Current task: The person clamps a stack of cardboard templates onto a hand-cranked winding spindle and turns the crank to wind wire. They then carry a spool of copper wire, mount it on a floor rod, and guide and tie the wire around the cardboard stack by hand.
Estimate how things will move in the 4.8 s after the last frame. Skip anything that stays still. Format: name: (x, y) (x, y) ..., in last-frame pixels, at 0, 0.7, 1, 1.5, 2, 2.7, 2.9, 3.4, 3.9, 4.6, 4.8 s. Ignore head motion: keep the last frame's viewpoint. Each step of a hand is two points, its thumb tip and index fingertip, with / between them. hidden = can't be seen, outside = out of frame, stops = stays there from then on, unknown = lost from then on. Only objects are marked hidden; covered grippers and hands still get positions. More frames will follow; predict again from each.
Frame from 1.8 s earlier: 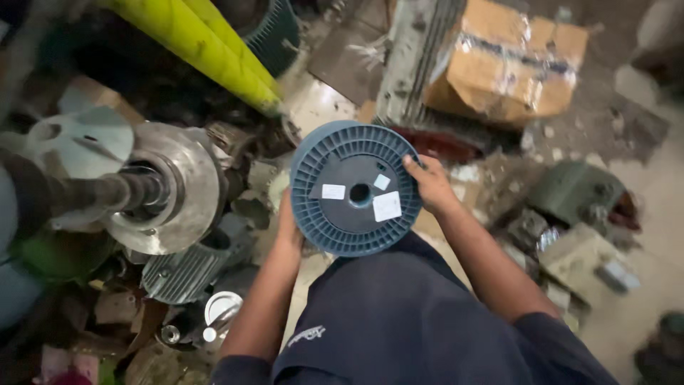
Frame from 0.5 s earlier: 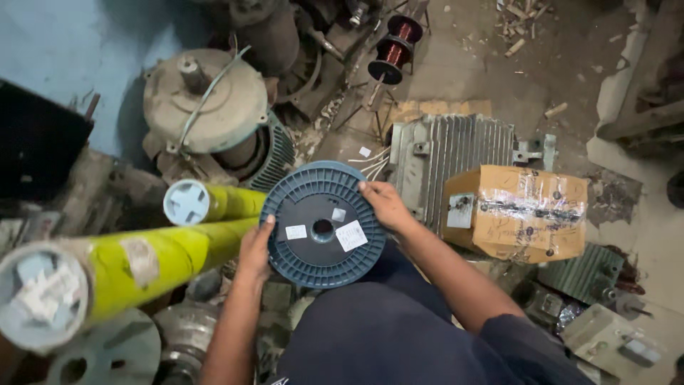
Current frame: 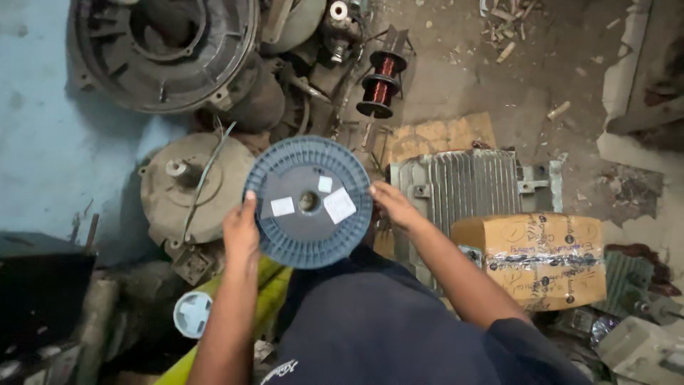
large blue spool of copper wire: (309, 202) (324, 96) (345, 64) (373, 11) outside outside outside (531, 13) (467, 42) (440, 82) (435, 93)
left hand: (250, 195)/(260, 204) (267, 71)/(278, 73) (287, 50)/(296, 44) outside outside outside outside outside (481, 16)/(480, 30) (439, 70)/(431, 76) (434, 84)/(430, 91)
right hand: (368, 188)/(361, 192) (375, 114)/(382, 103) (397, 79)/(404, 70) (429, 15)/(425, 14) outside outside outside/(614, 2) (502, 8)/(475, 33) (445, 24)/(440, 32) (428, 69)/(420, 65) (423, 80)/(417, 76)

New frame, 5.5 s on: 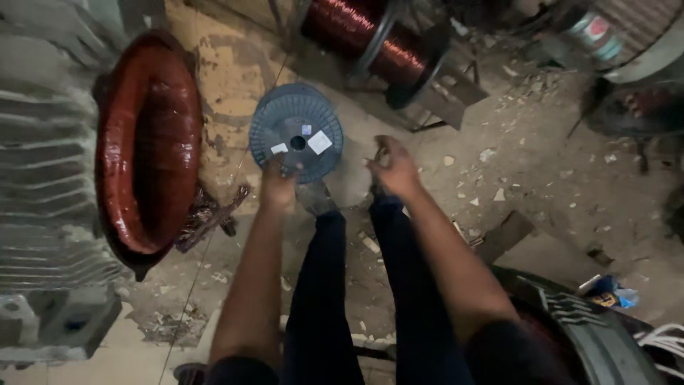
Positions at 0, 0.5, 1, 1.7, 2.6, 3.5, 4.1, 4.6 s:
small black spool of copper wire: (406, 59) (406, 59) (406, 59) (406, 59) (406, 59) (406, 59) (417, 44) (416, 47)
medium dark spool of copper wire: (342, 21) (342, 21) (342, 12) (350, 4) outside outside outside outside
metal spool rod: hidden (442, 81) (442, 81) (442, 81) (442, 81) (356, 39) (364, 32) (368, 24)
metal rod support stand: (451, 94) (458, 85) (457, 83) (455, 86) (452, 91) (462, 99) (526, 160) (540, 162)
left hand: (313, 145)/(293, 124) (376, 61)/(356, 57) (393, 21)/(366, 56) outside outside/(286, 19) (364, 10)/(365, 30) outside/(371, 2) outside
right hand: (349, 148)/(371, 116) (437, 103)/(472, 28) (442, 91)/(465, 32) (441, 100)/(462, 38) (434, 109)/(462, 44) (433, 125)/(471, 61) (512, 171)/(538, 129) (406, 106)/(434, 74)

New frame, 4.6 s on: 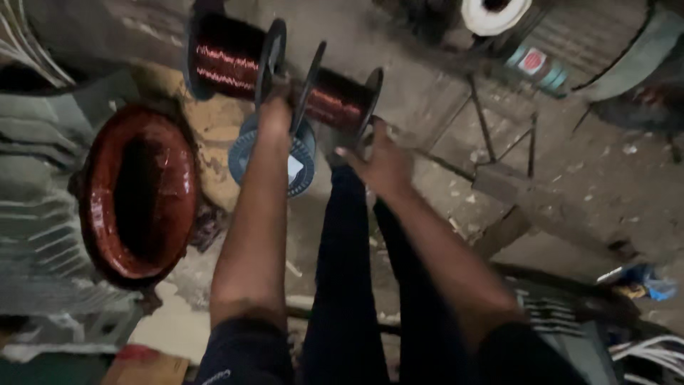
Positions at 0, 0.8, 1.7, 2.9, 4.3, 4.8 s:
large blue spool of copper wire: (280, 157) (280, 157) (281, 156) (416, 125) hidden (427, 121)
small black spool of copper wire: (339, 102) (415, 196) (321, 214) stops
medium dark spool of copper wire: (232, 56) (225, 55) (213, 63) (213, 56) (211, 62) (215, 56)
metal spool rod: (291, 86) (339, 108) (342, 114) (341, 107) stops
right hand: (346, 147)/(375, 112) (436, 202)/(441, 182) (289, 168)/(296, 152) (461, 105)/(451, 111) unknown

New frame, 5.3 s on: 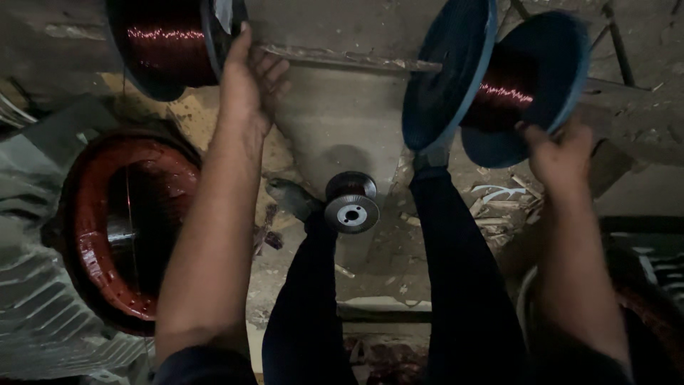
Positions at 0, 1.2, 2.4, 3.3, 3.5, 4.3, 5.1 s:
large blue spool of copper wire: (494, 83) (327, 52) (289, 64) (281, 55) (283, 55) (285, 56) (299, 54)
medium dark spool of copper wire: (171, 41) (184, 29) (171, 46) (167, 39) (169, 41) (168, 42) (186, 44)
metal spool rod: (331, 58) (414, 57) (406, 70) (403, 74) (392, 72) (386, 73) (385, 71)
metal rod support stand: (615, 102) (615, 102) (615, 102) (572, 105) (531, 111) (444, 91) (417, 82)
left hand: (243, 13)/(266, 23) (235, 14)/(258, 22) (360, 47)/(379, 22) (356, 32)/(378, 31) (342, 30)/(371, 22) (350, 32)/(363, 10) (407, 85)/(389, 57)
right hand: (528, 127)/(548, 117) (363, 99)/(366, 77) (330, 117)/(344, 80) (550, 135)/(600, 63) (526, 147)/(560, 77) (447, 125)/(470, 59) (413, 118)/(436, 44)

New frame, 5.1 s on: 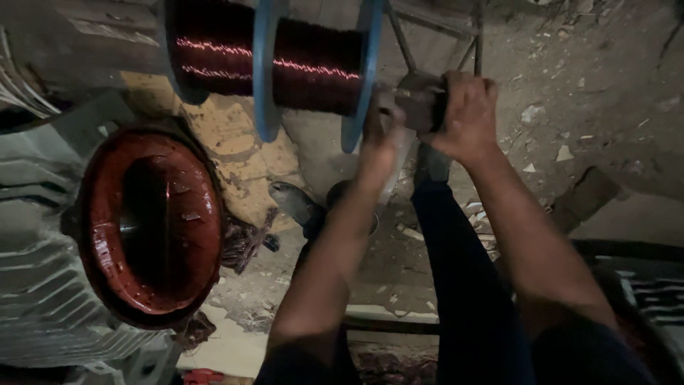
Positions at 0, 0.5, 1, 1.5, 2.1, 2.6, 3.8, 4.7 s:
large blue spool of copper wire: (316, 68) (322, 74) (322, 74) (330, 73) (323, 87) stops
small black spool of copper wire: (347, 205) (347, 205) (347, 205) (347, 205) (347, 205) (347, 205) (348, 215) outside
medium dark spool of copper wire: (212, 51) (228, 62) stops
metal rod support stand: (425, 104) (406, 103) (402, 103) (413, 109) stops
strands of copper wire: hidden hidden hidden hidden (271, 155) (309, 141) (279, 262) (329, 240)
left hand: (416, 106)/(400, 78) (129, 82)/(85, 56) (163, 54)/(110, 12) (288, 102)/(262, 84) (273, 135)/(250, 114) (326, 120)/(307, 102) (283, 268)/(287, 267) (333, 245)/(335, 238)
right hand: (418, 135)/(444, 69) (409, 136)/(426, 77) (397, 132)/(413, 67) (414, 133)/(436, 80) (417, 120)/(437, 70) (423, 119)/(434, 71) (352, 216)/(357, 186) outside

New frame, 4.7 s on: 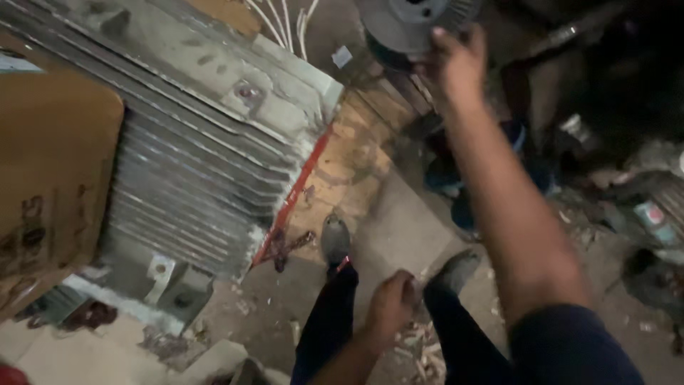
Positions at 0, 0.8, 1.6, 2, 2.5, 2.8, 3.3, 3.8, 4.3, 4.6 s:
small black spool of copper wire: (411, 24) outside outside outside hidden hidden hidden hidden hidden hidden
strands of copper wire: (409, 280) (410, 276) outside outside outside outside outside outside outside outside
left hand: (412, 285)/(414, 281) (416, 282)/(413, 280) outside/(397, 381) outside outside outside outside outside outside outside
right hand: (440, 22)/(455, 9) (381, 161)/(382, 135) outside outside outside outside outside outside outside outside

